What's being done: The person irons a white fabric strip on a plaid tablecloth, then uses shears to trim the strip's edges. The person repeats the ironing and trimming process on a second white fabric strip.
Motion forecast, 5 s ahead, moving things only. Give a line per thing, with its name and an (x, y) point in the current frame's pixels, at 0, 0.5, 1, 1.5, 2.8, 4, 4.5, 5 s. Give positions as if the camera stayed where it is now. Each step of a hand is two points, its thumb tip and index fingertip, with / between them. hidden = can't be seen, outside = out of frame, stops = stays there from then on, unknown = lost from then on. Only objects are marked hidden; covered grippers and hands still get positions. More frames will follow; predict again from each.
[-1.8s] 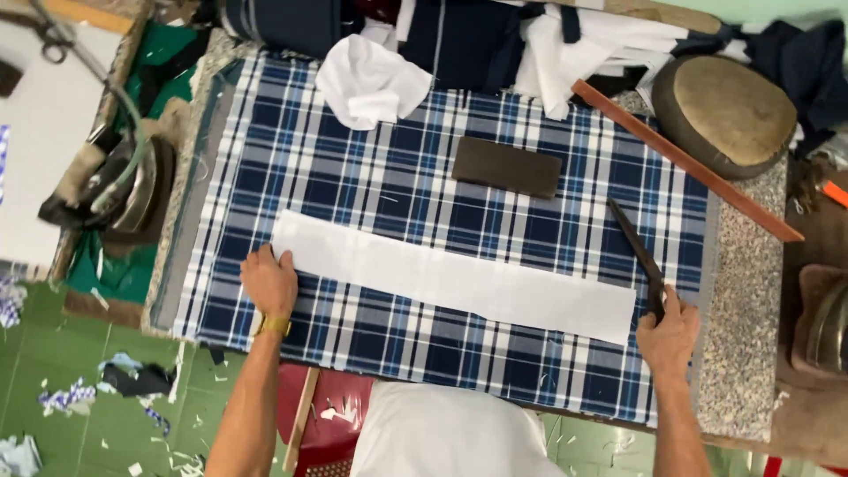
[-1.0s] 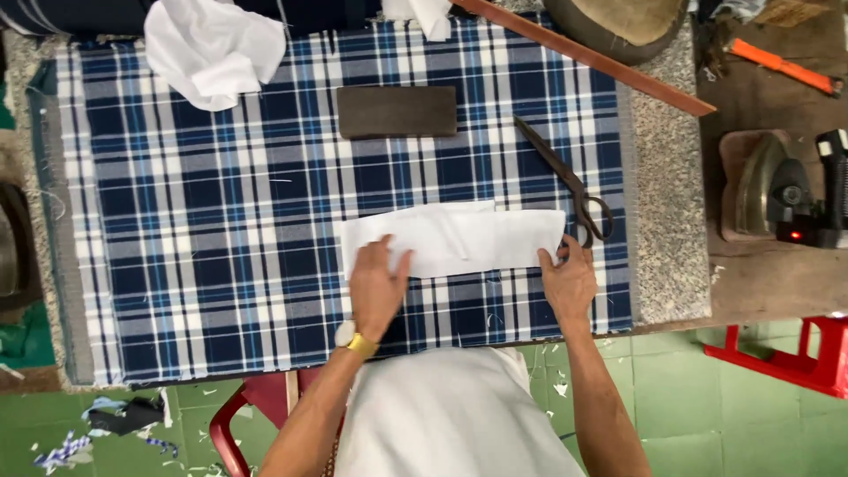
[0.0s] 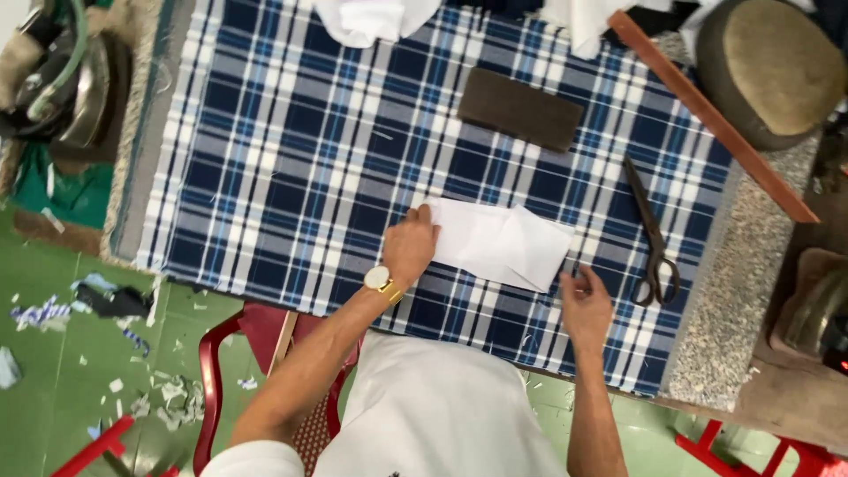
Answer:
white fabric strip: (497, 244) (517, 246) (499, 230) (305, 83) (300, 93) stops
white fabric strip: (374, 17) (374, 17) (374, 17) (374, 17) (506, 262) (438, 253) (455, 257) (454, 272)
left hand: (438, 228)/(424, 217) (501, 247)/(482, 240) (481, 226)/(485, 230) (307, 69)/(280, 40) (482, 379)/(498, 387) (294, 205)/(270, 188) (298, 199)/(296, 199) (294, 210)/(285, 205)
right hand: (564, 274)/(581, 269) (567, 262)/(568, 266) (488, 260)/(488, 243) (629, 269)/(653, 257) (529, 211)/(507, 208) (610, 258)/(624, 241) (605, 275)/(606, 266) (607, 286)/(614, 279)

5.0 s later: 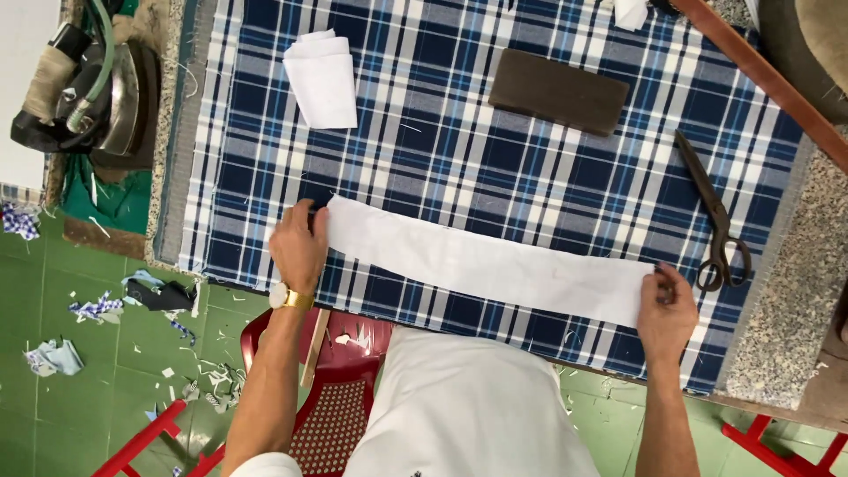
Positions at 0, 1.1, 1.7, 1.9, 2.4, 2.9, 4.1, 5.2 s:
steam iron with black handle: outside outside outside outside outside outside (670, 317) (420, 223)
left hand: (322, 209)/(313, 204) (388, 240)/(367, 191) (544, 274)/(531, 231) (551, 275)/(540, 231) (559, 278)/(545, 233) (554, 273)/(540, 230) (400, 236)/(376, 193) (318, 224)/(299, 194)
right hand: (653, 278)/(661, 271) (616, 278)/(664, 256) (616, 278)/(639, 236) (754, 306)/(773, 274) outside outside (675, 274)/(691, 281) (337, 213)/(357, 206)

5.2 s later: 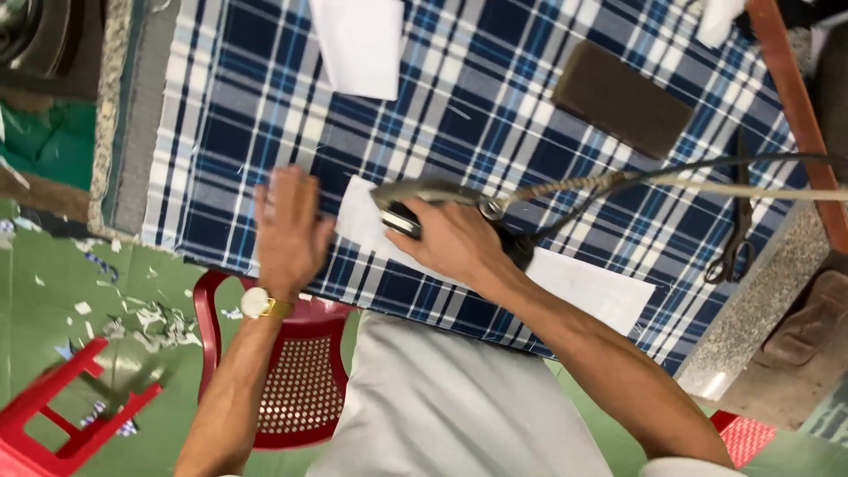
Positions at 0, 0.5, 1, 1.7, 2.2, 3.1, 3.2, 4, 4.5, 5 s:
white fabric strip: (510, 265) (510, 265) (510, 265) (510, 265) (510, 265) (510, 265) (510, 265) (510, 265) (510, 265) (524, 281)
steam iron with black handle: (448, 223) (403, 243) (673, 335) (732, 351) (726, 360) (710, 357) (778, 383) outside outside outside
dark rectangular block: (623, 99) (623, 99) (623, 99) (636, 112) (533, 276) (391, 226) (446, 242) (604, 274) (680, 115) (680, 115)
left hand: (335, 216)/(313, 175) (265, 208)/(224, 171) (476, 249)/(473, 207) (595, 158)/(637, 85) (502, 295)/(538, 249) (381, 267)/(398, 205) (437, 280)/(459, 221) (602, 303)/(639, 263) (548, 248)/(545, 224) (405, 221)/(409, 198)
right hand: (389, 231)/(403, 217) (327, 255)/(347, 239) (614, 298)/(616, 285) (715, 304)/(718, 334) (674, 322)/(685, 328) (603, 318)/(597, 301) (666, 335)/(655, 319) outside/(840, 402) outside (677, 311)/(679, 301)

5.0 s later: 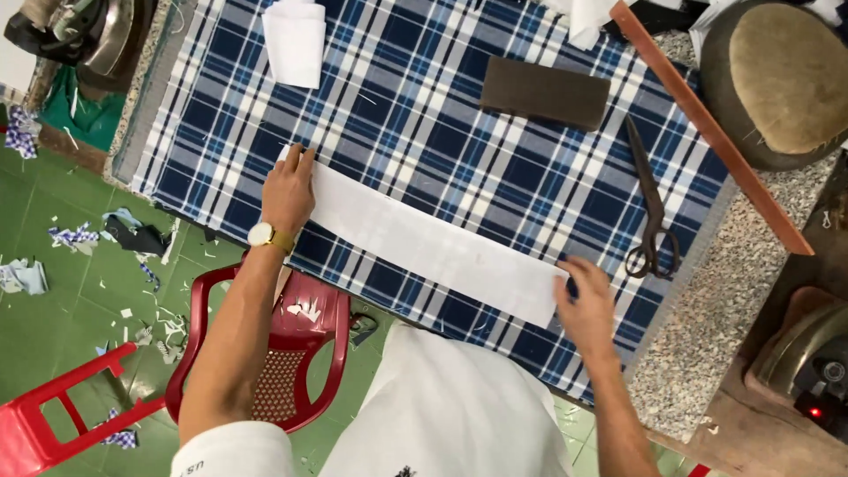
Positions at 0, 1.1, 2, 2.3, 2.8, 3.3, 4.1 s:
white fabric strip: (417, 241) (441, 198) stops
large dark shears: (652, 205) (652, 205) (652, 205) (652, 205) (652, 205) (657, 205) (669, 283)
left hand: (308, 173)/(311, 153) (355, 140)/(337, 107) (295, 129)/(276, 100) (300, 144)/(282, 116) (381, 151)/(370, 115) (392, 182)/(383, 155) (512, 313)/(512, 309)
right hand: (564, 277)/(563, 264) (537, 261)/(564, 243) (560, 269)/(573, 254) (550, 287)/(562, 271) (514, 302)/(540, 281) (636, 267)/(648, 245) (667, 324)/(671, 285)

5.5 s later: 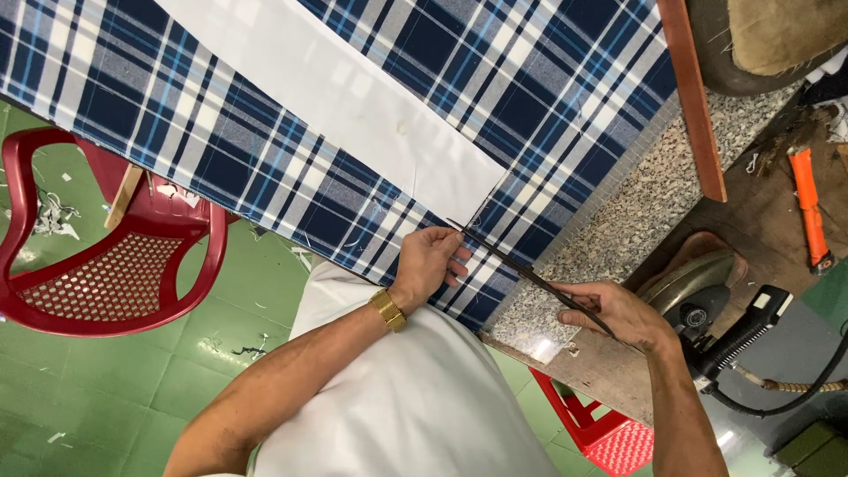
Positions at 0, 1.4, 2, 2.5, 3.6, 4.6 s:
large dark shears: (527, 274) (521, 270) (518, 269) (522, 273) (525, 277) (505, 268)
left hand: (459, 236)/(462, 239) (452, 237)/(453, 241) (421, 229)/(417, 229) (443, 238)/(447, 239) (454, 236)/(440, 234) (447, 234)/(443, 237)
right hand: (558, 318)/(548, 286) (551, 313)/(543, 285) (546, 310)/(542, 285) (549, 316)/(541, 289) (566, 321)/(552, 300) (533, 312)/(526, 281)

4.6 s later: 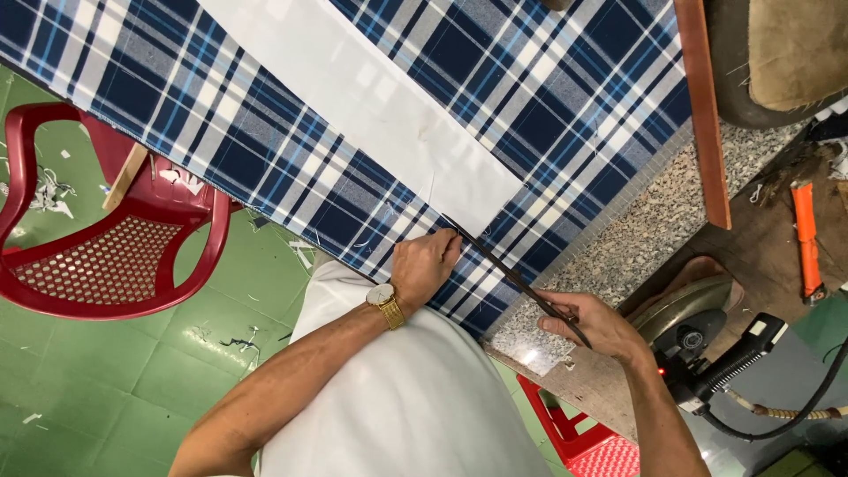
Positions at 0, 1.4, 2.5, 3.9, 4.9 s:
large dark shears: (513, 278) (477, 236) (415, 190) (309, 128) (490, 149)
left hand: (458, 241)/(454, 243) (457, 249)/(448, 256) (456, 254)/(448, 257) (454, 252)/(450, 256) (235, 320)/(231, 325)
right hand: (538, 323)/(533, 292) (500, 277)/(500, 260) (428, 226)/(436, 220) (317, 154)/(353, 171) (461, 169)/(474, 136)

